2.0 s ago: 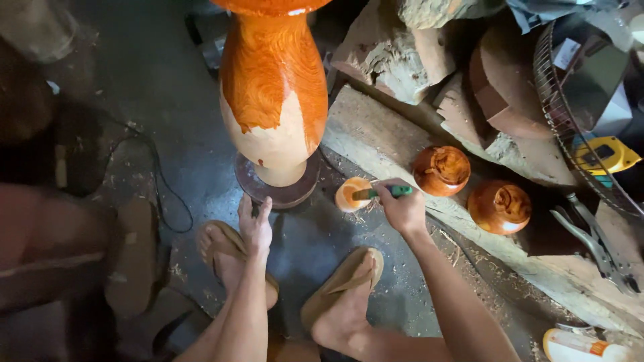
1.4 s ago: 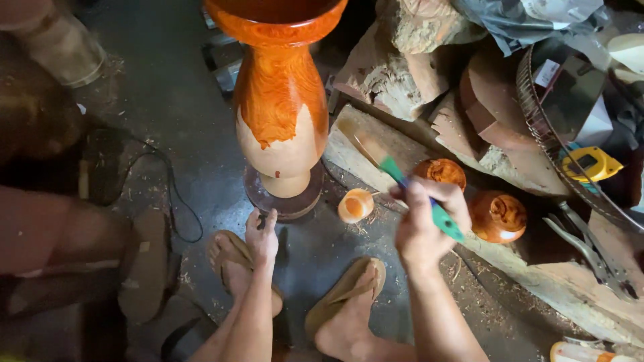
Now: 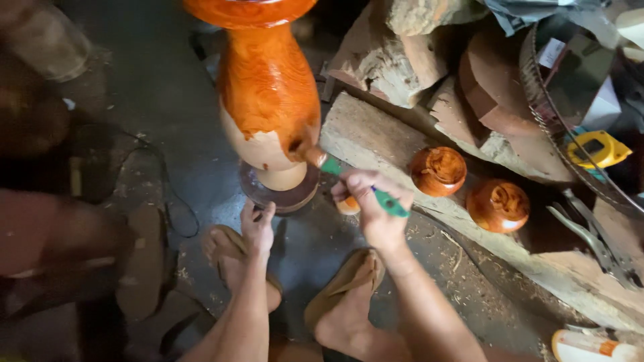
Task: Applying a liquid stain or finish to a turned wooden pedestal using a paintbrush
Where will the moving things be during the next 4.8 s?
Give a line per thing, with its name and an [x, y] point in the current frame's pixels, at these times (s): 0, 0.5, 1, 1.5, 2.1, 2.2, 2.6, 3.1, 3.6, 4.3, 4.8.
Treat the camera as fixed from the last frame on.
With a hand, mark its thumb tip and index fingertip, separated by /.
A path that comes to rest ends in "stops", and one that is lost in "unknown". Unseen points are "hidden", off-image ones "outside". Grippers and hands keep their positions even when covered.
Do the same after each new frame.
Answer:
green-handled paintbrush: [347, 176] [340, 199] [357, 157] [346, 170] [326, 205] [333, 181] [322, 206] [325, 186] [332, 155] [387, 198] [367, 196]
left hand: [272, 203]/[252, 198] [270, 195]/[251, 192] [269, 197]/[249, 191] [269, 199]/[246, 193] [275, 203]/[251, 193] [275, 203]/[250, 195] [275, 204]/[249, 196] [270, 205]/[250, 202] [278, 206]/[253, 199] [248, 246]/[211, 233] [210, 236]/[216, 229]
right hand: [349, 178]/[340, 179] [351, 205]/[341, 207] [370, 170]/[360, 169] [354, 173]/[346, 174] [330, 211]/[322, 214] [338, 188]/[330, 190] [329, 214]/[323, 216] [333, 205]/[324, 205] [338, 175]/[329, 175] [386, 199]/[390, 200] [363, 194]/[366, 192]

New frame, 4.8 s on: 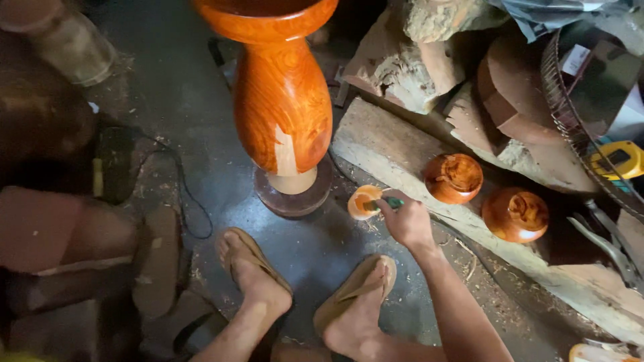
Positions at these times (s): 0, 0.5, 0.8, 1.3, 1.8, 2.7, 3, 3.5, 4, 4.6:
green-handled paintbrush: [382, 203] [392, 206] [404, 206] [414, 203] [335, 163] [351, 209] [354, 187] [361, 194] [366, 138] [339, 207]
left hand: [227, 240]/[232, 233] [144, 287]/[198, 248] [253, 202]/[243, 199] [293, 209]/[272, 202] [299, 214]/[273, 203] [296, 210]/[263, 203] [297, 210]/[264, 204] [301, 214]/[274, 202] [301, 213]/[271, 202] [292, 210]/[273, 206]
right hand: [378, 202]/[381, 199] [393, 199]/[392, 197] [406, 202]/[403, 202] [426, 197]/[421, 199] [346, 186]/[349, 186] [361, 218]/[355, 219] [362, 201]/[359, 200] [367, 204]/[361, 206] [383, 149]/[379, 155] [348, 213]/[343, 217]

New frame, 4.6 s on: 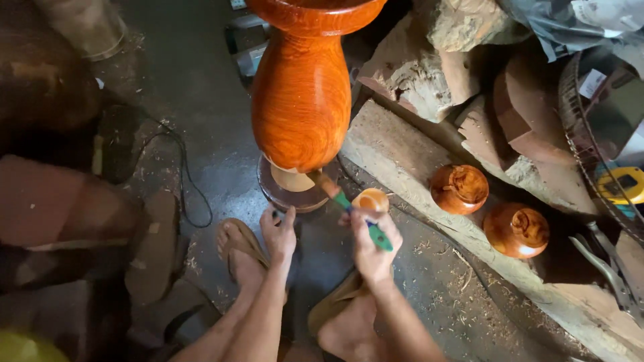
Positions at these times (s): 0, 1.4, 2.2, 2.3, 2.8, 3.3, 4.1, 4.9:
green-handled paintbrush: [348, 207] [360, 208] [381, 157] [375, 145] [346, 180] [346, 195] [458, 99] [456, 90]
turned wooden pedestal: [302, 88] [307, 87] [316, 85] [317, 87] [325, 88] [330, 86] [316, 83] [315, 84]
left hand: [294, 207]/[274, 201] [304, 221]/[294, 215] [309, 220]/[283, 204] [307, 219]/[284, 206] [311, 215]/[280, 201] [312, 216]/[289, 207] [308, 208]/[276, 201] [293, 190]/[267, 188]
right hand: [356, 214]/[351, 218] [366, 211]/[365, 217] [384, 189]/[382, 187] [377, 199]/[376, 195] [352, 238]/[341, 206] [356, 237]/[347, 215] [457, 130]/[452, 126] [470, 121]/[464, 106]

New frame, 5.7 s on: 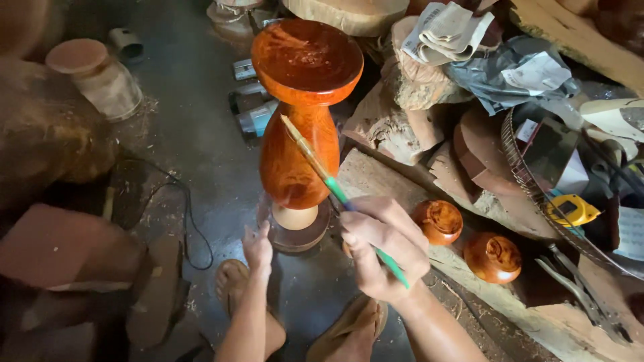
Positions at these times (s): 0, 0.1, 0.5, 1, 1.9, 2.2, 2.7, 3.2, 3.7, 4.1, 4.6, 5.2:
green-handled paintbrush: [342, 198] [365, 187] [397, 141] [405, 158] [368, 171] [383, 183] [362, 169] [373, 144] [328, 196] [326, 227] [310, 249] [306, 243]
turned wooden pedestal: [301, 133] [299, 134] [301, 130] [301, 133] [296, 134] [294, 135] [298, 134] [300, 136] [306, 134] [308, 134] [313, 126] [310, 129]
left hand: [267, 222]/[250, 227] [263, 220]/[257, 227] [302, 243]/[272, 241] [289, 237]/[262, 236] [305, 238]/[278, 241] [282, 226]/[264, 223] [334, 257]/[304, 248] [289, 231]/[261, 226] [318, 253]/[280, 246] [296, 246]/[266, 239] [311, 256]/[282, 244] [289, 245]/[266, 240]
right hand: [366, 224]/[353, 234] [385, 220]/[371, 231] [393, 159]/[388, 158] [411, 177]/[401, 185] [383, 197]/[379, 186] [391, 205]/[380, 202] [373, 186]/[369, 179] [380, 155]/[376, 153] [336, 235]/[322, 225] [339, 245]/[325, 242] [325, 269]/[313, 265] [316, 271]/[308, 261]

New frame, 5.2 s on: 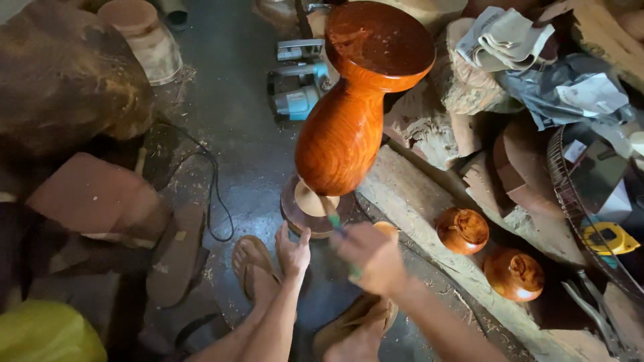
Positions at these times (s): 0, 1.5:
green-handled paintbrush: [337, 227] [408, 236]
turned wooden pedestal: [345, 118] [292, 110]
right hand: [343, 255]/[336, 245] [417, 248]/[419, 234]

